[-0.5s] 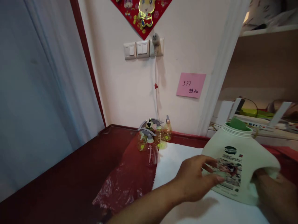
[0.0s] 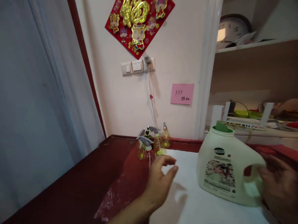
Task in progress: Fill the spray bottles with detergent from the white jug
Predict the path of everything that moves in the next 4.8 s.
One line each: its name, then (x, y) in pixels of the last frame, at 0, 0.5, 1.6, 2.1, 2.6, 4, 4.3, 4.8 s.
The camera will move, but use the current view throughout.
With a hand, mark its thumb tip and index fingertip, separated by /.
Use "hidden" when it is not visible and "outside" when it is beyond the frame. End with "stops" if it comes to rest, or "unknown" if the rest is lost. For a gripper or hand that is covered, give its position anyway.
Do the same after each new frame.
pink translucent spray bottle: (149, 159) (150, 158) (190, 188) (184, 191) (186, 191) (189, 180) (177, 168) (173, 170)
grey and green spray head with tube: (147, 143) (146, 142) (172, 164) (152, 155) (130, 145) (133, 168) stops
left hand: (176, 166)/(175, 162) (155, 164)/(145, 149) (188, 200)/(175, 166) unknown

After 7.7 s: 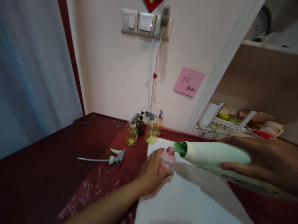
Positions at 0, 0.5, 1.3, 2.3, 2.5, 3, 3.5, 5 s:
right hand: (225, 162)/(219, 143) (225, 162)/(219, 143) (225, 161)/(220, 140) (231, 162)/(223, 142) (231, 162)/(224, 141) (232, 162)/(224, 139) (232, 161)/(224, 139) (234, 161)/(226, 139)

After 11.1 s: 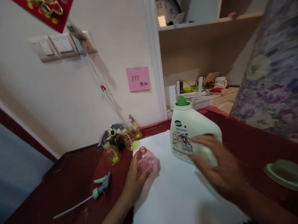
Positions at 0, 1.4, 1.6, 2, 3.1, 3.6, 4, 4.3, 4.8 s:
grey and green spray head with tube: (102, 185) (104, 175) (83, 143) (118, 125) (140, 143) (140, 143) (140, 145) stops
left hand: (150, 166)/(141, 151) (100, 184)/(102, 176) (95, 148)/(89, 144) (122, 131)/(117, 124) (143, 149)/(139, 144) (142, 149)/(140, 143) (142, 148)/(141, 143) (144, 151)/(140, 145) (143, 149)/(143, 148)
right hand: (193, 153)/(192, 140) (147, 175)/(146, 149) (147, 174)/(147, 149) (147, 175)/(147, 149) (146, 176)/(147, 149) (149, 169)/(151, 143) (142, 144)/(133, 140) (138, 147)/(138, 142) (137, 147)/(138, 143)

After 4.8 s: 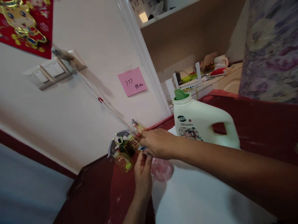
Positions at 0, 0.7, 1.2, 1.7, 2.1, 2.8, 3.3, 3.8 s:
grey and green spray head with tube: (145, 150) (146, 149) (146, 148) (146, 149) (146, 149) (146, 149) (149, 147) (154, 148)
right hand: (145, 152)/(144, 147) (145, 151)/(145, 146) (145, 151)/(145, 146) (147, 151)/(146, 146) (145, 151)/(144, 146) (147, 151)/(145, 147) (147, 155)/(138, 134) (166, 184)/(160, 150)

